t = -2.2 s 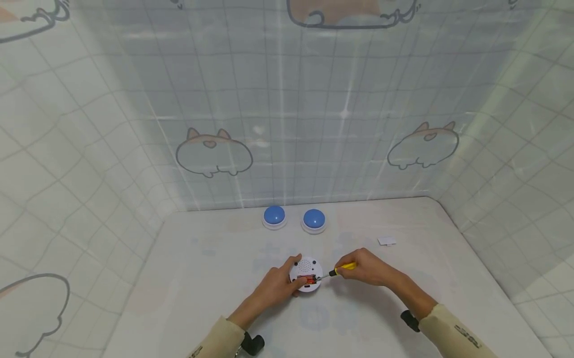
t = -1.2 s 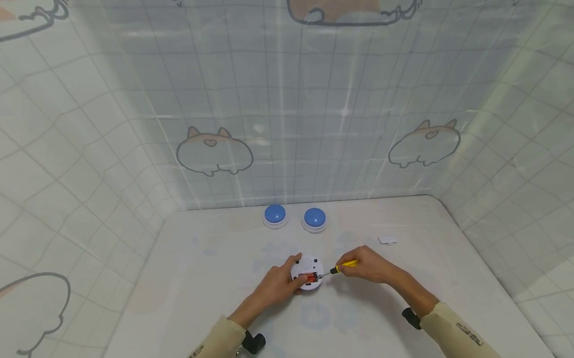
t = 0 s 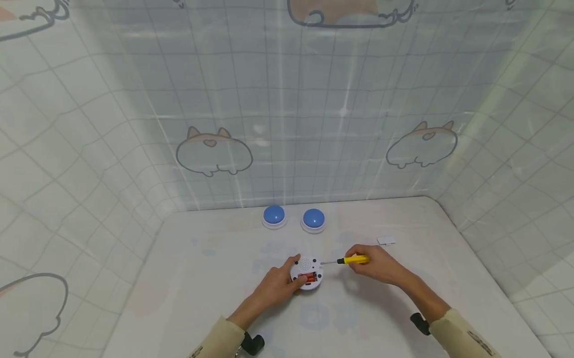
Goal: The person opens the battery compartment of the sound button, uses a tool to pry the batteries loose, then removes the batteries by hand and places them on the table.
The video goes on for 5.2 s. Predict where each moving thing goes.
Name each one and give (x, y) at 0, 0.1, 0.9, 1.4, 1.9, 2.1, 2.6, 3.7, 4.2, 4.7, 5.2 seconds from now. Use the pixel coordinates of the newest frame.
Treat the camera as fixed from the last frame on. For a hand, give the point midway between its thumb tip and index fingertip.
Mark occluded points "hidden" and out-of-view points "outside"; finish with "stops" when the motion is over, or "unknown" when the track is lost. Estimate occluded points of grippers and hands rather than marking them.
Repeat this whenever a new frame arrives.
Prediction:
yellow-handled screwdriver: (349, 260) (351, 259) (361, 265) (360, 271) (359, 271) (359, 272) (364, 271) stops
right hand: (341, 265) (345, 265) (357, 267) (355, 273) (356, 276) (355, 276) (343, 269) (307, 279) (307, 283) (309, 281) (310, 280)

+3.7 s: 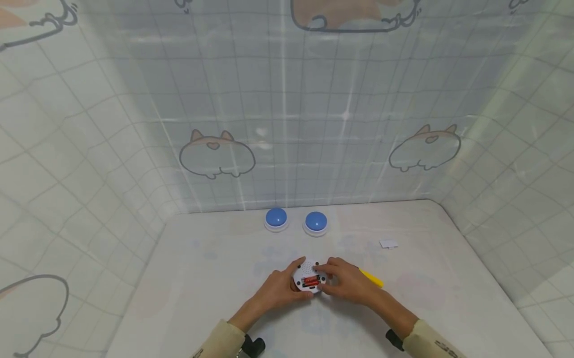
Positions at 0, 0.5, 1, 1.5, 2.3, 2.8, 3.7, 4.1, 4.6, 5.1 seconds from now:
red battery: (310, 279) (311, 279) (312, 279) (314, 278) (322, 272) (346, 268) (387, 270) (389, 271) stops
right hand: (308, 282) (309, 286) (311, 284) (312, 283) (321, 275) (344, 271) (387, 274) (389, 276) (391, 275) (384, 270)

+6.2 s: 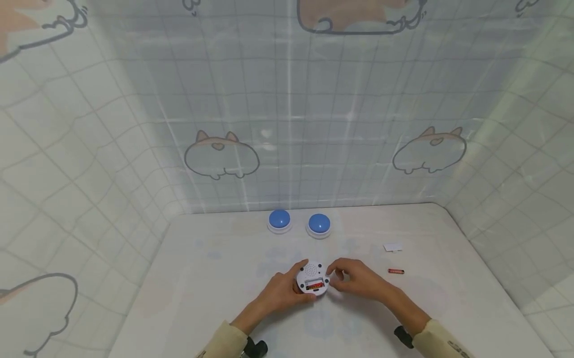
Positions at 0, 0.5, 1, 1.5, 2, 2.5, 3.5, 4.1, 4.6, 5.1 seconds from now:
round white sound button: (313, 279) (313, 279) (312, 280) (312, 280) (299, 280) (263, 263) (245, 259) (232, 258) stops
red battery: (315, 286) (315, 287) (315, 287) (316, 287) (333, 282) (371, 278) (399, 283) stops
left hand: (304, 281) (305, 281) (305, 281) (306, 283) (291, 284) (253, 267) (234, 264) (222, 263) (218, 258) (264, 246)
right hand: (322, 283) (313, 289) (312, 291) (313, 289) (331, 286) (372, 283) (400, 289) (401, 290) (398, 285) (371, 263)

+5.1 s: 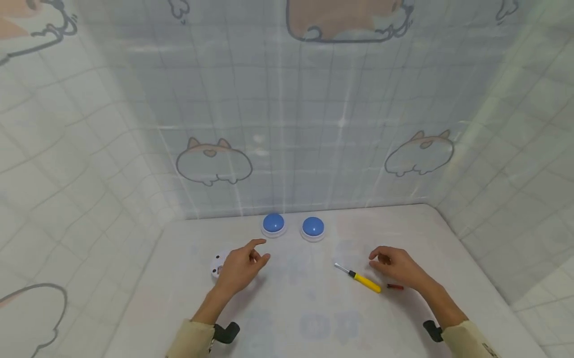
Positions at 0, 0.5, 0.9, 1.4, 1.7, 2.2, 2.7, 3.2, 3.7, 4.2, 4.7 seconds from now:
blue and white sound button: (313, 229) (313, 229) (313, 229) (313, 229) (313, 228) (313, 229) (308, 231) (306, 233) (306, 239) stops
left hand: (258, 251) (286, 243) (293, 238) (297, 235) (298, 232) (298, 233) (293, 238) (290, 241) (290, 245) (287, 242) (286, 240)
right hand: (365, 265) (339, 250) (327, 241) (318, 234) (314, 234) (312, 234) (308, 236) (308, 239) (309, 241) (309, 244) (306, 239)

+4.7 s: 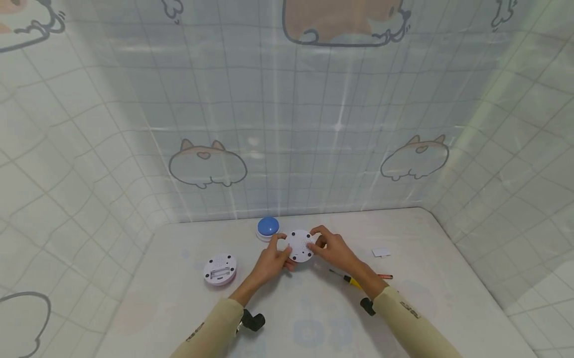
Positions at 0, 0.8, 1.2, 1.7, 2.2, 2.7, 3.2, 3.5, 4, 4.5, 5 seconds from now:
blue and white sound button: (300, 246) (299, 251) (299, 254) (300, 262) (301, 270) (302, 274) stops
left hand: (281, 244) (279, 256) (281, 256) (289, 261) (291, 273) (292, 277) stops
right hand: (301, 243) (295, 244) (296, 245) (297, 251) (298, 258) (299, 264) (298, 268) (296, 277) (294, 282) stops

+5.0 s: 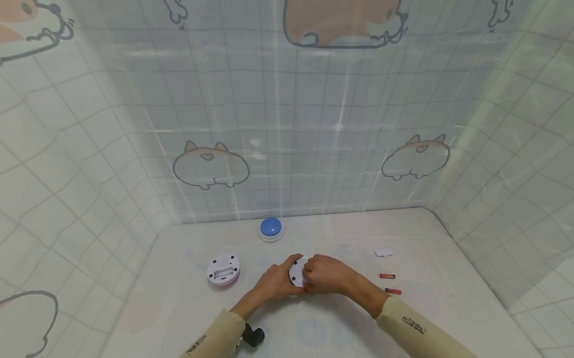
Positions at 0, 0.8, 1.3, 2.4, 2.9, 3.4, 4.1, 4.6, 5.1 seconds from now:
white battery cover: (300, 279) (296, 279) (296, 282) (297, 287) (300, 286) (339, 264) (375, 245) stops
right hand: (297, 286) (298, 286) (298, 288) (300, 290) (304, 288) (335, 267) (374, 248) stops

